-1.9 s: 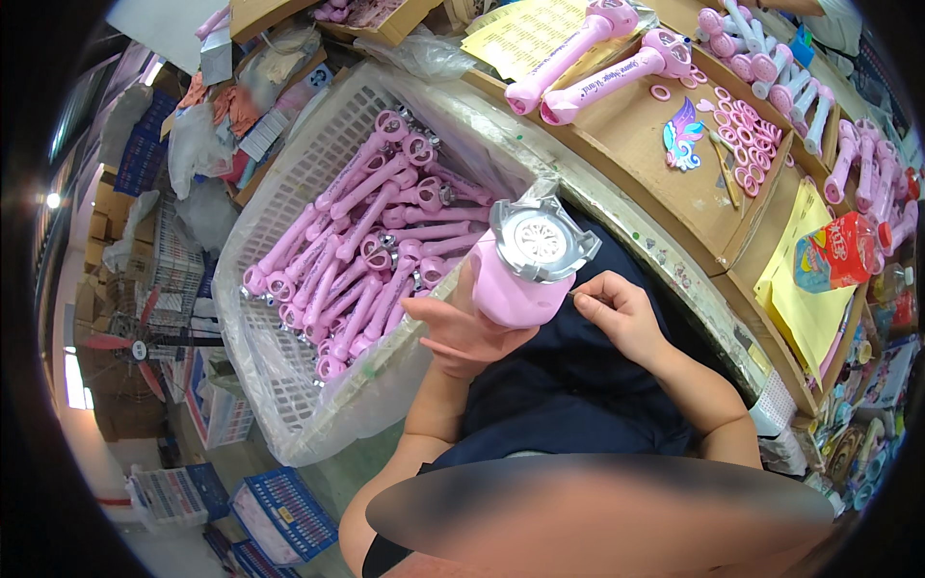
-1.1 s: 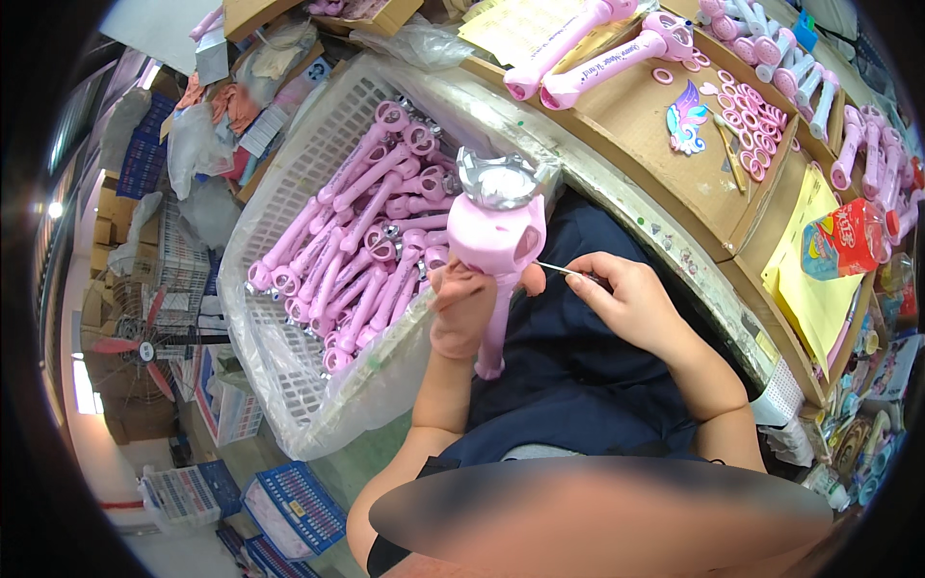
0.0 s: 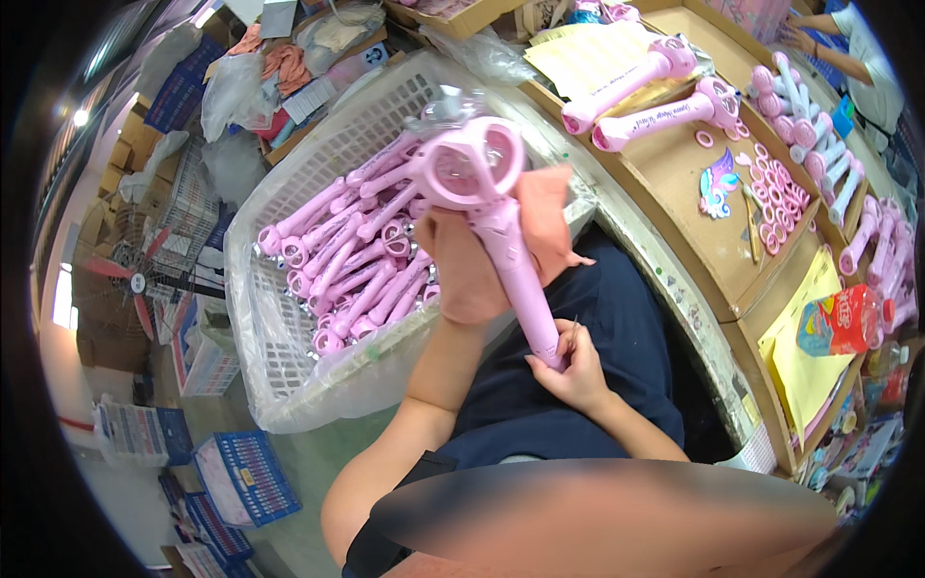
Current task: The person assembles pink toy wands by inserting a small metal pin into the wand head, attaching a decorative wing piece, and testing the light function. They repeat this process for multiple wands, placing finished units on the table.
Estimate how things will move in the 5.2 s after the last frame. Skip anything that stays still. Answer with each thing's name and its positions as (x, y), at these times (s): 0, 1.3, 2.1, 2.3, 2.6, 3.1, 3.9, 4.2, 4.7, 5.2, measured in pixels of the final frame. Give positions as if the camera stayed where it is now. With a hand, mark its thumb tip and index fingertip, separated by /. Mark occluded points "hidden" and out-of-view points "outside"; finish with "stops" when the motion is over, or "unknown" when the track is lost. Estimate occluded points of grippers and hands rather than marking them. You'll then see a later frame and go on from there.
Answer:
pink toy wand with silver crown: (502, 238) (524, 253) (526, 260) (497, 262) (509, 264) (519, 275) (527, 283) (493, 273) (522, 260) (509, 265)
thin metal pin tool: (572, 328) (617, 289) (584, 354) (559, 342) (557, 268) (577, 282) (579, 289) (598, 311) hidden hidden
left hand: (493, 211)/(473, 201) (554, 279)/(561, 262) (557, 294)/(562, 278) (399, 222)/(541, 235) (458, 217)/(556, 240) (501, 265)/(502, 250) (539, 286)/(538, 283) (518, 250)/(517, 250) (550, 272)/(561, 285) (535, 252)/(539, 278)
right hand: (526, 360)/(562, 343) (540, 327)/(573, 307) (528, 373)/(562, 358) (542, 366)/(558, 352) (572, 298)/(578, 290) (589, 298)/(586, 298) (591, 305)/(602, 296) (571, 345)/(588, 345) (525, 373)/(557, 358) (525, 378)/(557, 364)

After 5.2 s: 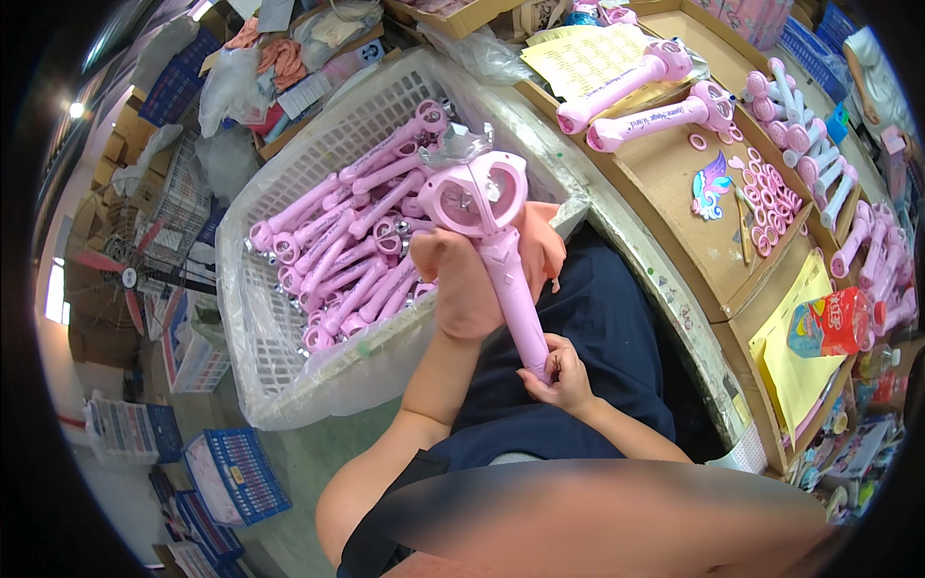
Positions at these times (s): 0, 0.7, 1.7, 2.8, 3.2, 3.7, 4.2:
pink toy wand with silver crown: (502, 263) (504, 270) (547, 278) (515, 284) (494, 288) (512, 294) (537, 295)
blue and purple wing piece: (711, 188) (711, 188) (711, 188) (710, 183) (746, 144) (584, 250) (669, 274)
left hand: (529, 249)/(532, 276) (440, 221)/(532, 227) (580, 277)/(563, 247) (475, 223)/(545, 272) (455, 236)/(522, 225) (462, 245)/(533, 239) (522, 273)/(540, 254)
right hand: (516, 376)/(549, 362) (521, 380)/(553, 368) (597, 226)/(612, 236) (699, 211)/(709, 208) (738, 204)/(741, 190) (570, 294)/(574, 300) (580, 280)/(567, 293)

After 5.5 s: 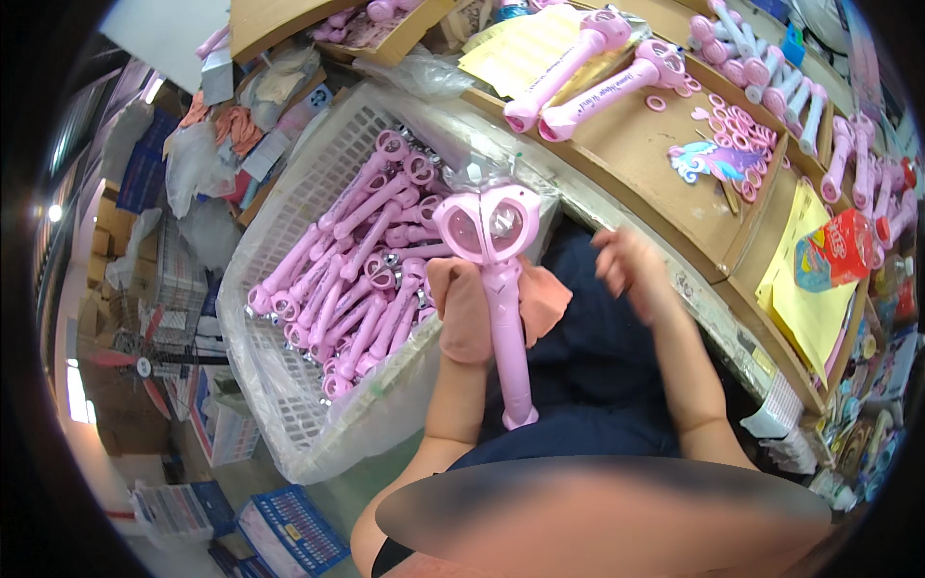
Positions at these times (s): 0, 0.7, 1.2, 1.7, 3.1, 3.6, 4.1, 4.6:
pink toy wand with silver crown: (502, 289) (513, 237) (511, 239) (517, 247) (545, 54) stops
pink toy wand with silver crown: hidden hidden hidden hidden hidden (462, 261) (382, 282) (398, 294)
left hand: (474, 257)/(475, 265) (540, 277)/(534, 260) (520, 270)/(520, 258) (506, 250)/(507, 240) (332, 336)/(328, 341) (320, 341)/(320, 338) (304, 339)/(308, 340) (354, 275)/(377, 258)
right hand: (616, 231)/(596, 238) (533, 351)/(548, 325) (536, 353)/(552, 330) (537, 358)/(551, 329) (452, 114)/(439, 98) (430, 293)/(418, 287) (434, 267)/(435, 236) (500, 363)/(504, 348)

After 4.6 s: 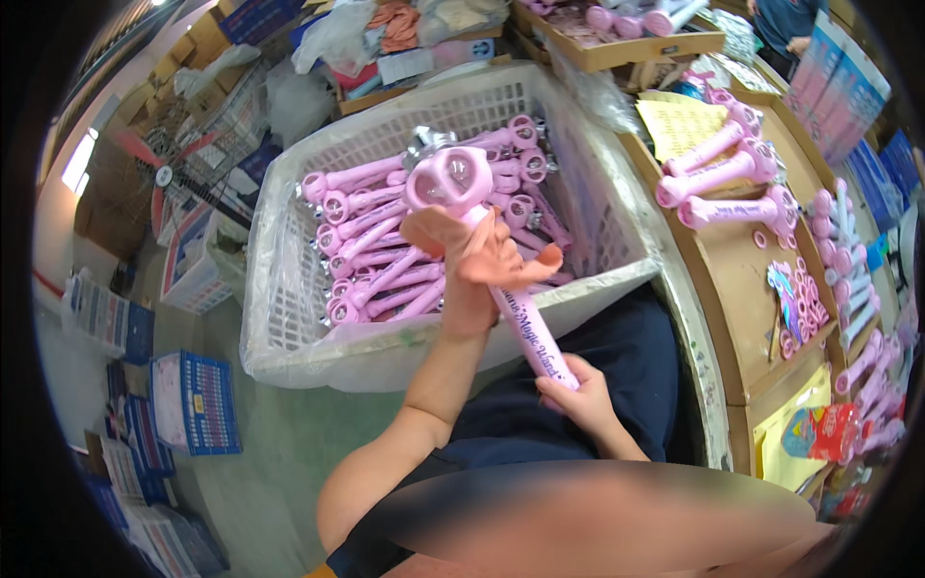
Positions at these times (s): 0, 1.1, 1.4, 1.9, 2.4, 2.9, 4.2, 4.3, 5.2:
pink toy wand with silver crown: (494, 267) (637, 313) (654, 323) (683, 325) (712, 324) (712, 323) (606, 345) (610, 352) (593, 357)
left hand: (470, 226)/(498, 225) (620, 394)/(610, 391) (623, 395)/(621, 383) (629, 398)/(632, 360) (629, 412)/(616, 417) (633, 373)/(621, 390) (621, 305)/(602, 261) (626, 313)/(625, 273) (589, 247)/(610, 258)
right hand: (541, 377)/(547, 366) (672, 325)/(669, 287) (667, 327)/(674, 284) (686, 313)/(688, 298) (728, 304)/(708, 289) (725, 294)/(720, 282) (592, 372)/(621, 350) (589, 377)/(615, 353) (573, 382)/(590, 368)

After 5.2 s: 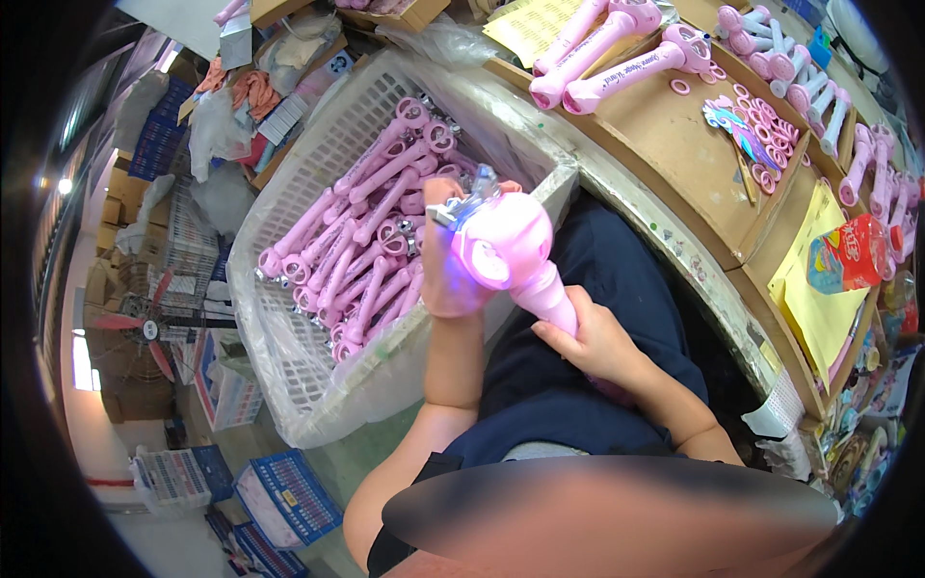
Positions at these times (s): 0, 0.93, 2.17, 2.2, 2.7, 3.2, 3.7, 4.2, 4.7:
pink toy wand with silver crown: (542, 292) (558, 290) (659, 281) stops
small scraping blade: hidden hidden (721, 233) (720, 232) (729, 256) (717, 252) (730, 252) stops
left hand: (472, 193)/(507, 190) (528, 221)/(506, 195) (673, 269)/(688, 265) (672, 267)/(686, 263) (674, 270)/(683, 265) (674, 271)/(680, 261) (677, 258)/(684, 255) (681, 266)/(689, 263) (681, 265)/(689, 275)
right hand: (535, 324)/(555, 300) (550, 327)/(558, 310) (712, 258)/(718, 251) (714, 255)/(719, 249) (717, 271)/(724, 263) (721, 270)/(726, 266) stops

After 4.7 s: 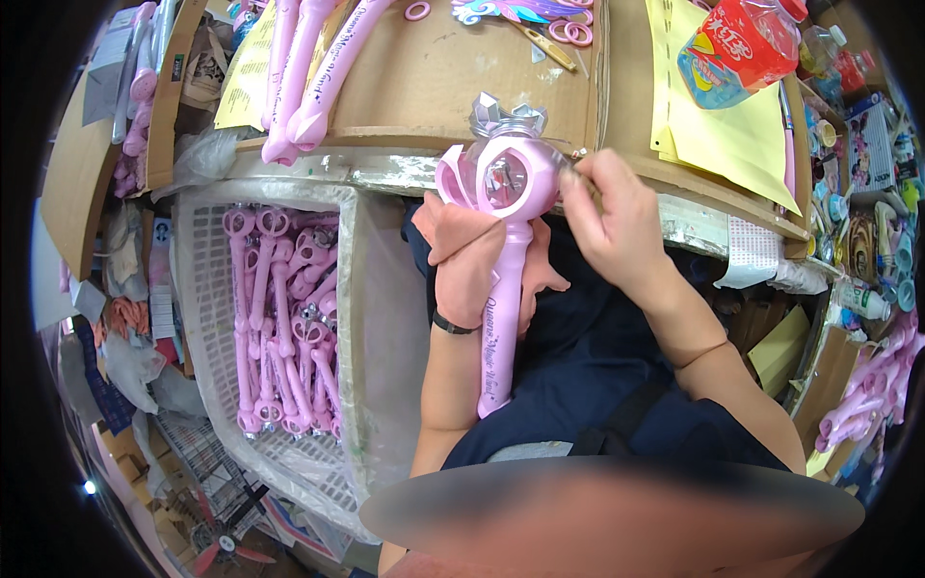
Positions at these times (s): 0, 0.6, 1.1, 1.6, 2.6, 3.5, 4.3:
pink toy wand with silver crown: (509, 257) (510, 260) (463, 281) (480, 266) (455, 306) (374, 324) (372, 268)
small scraping blade: (567, 165) (599, 182) (657, 199) (785, 296) (660, 195) hidden hidden
left hand: (517, 219)/(537, 219) (522, 242)/(514, 238) (419, 224)/(428, 240) (425, 202)/(428, 214) (404, 251)/(475, 250) (354, 274)/(384, 282) (412, 283)/(398, 288)
right hand: (562, 184)/(572, 182) (600, 191)/(578, 177) (654, 202)/(658, 194) (797, 287)/(784, 288) (667, 214)/(674, 203) (482, 304)/(481, 276) (467, 345)/(462, 312)

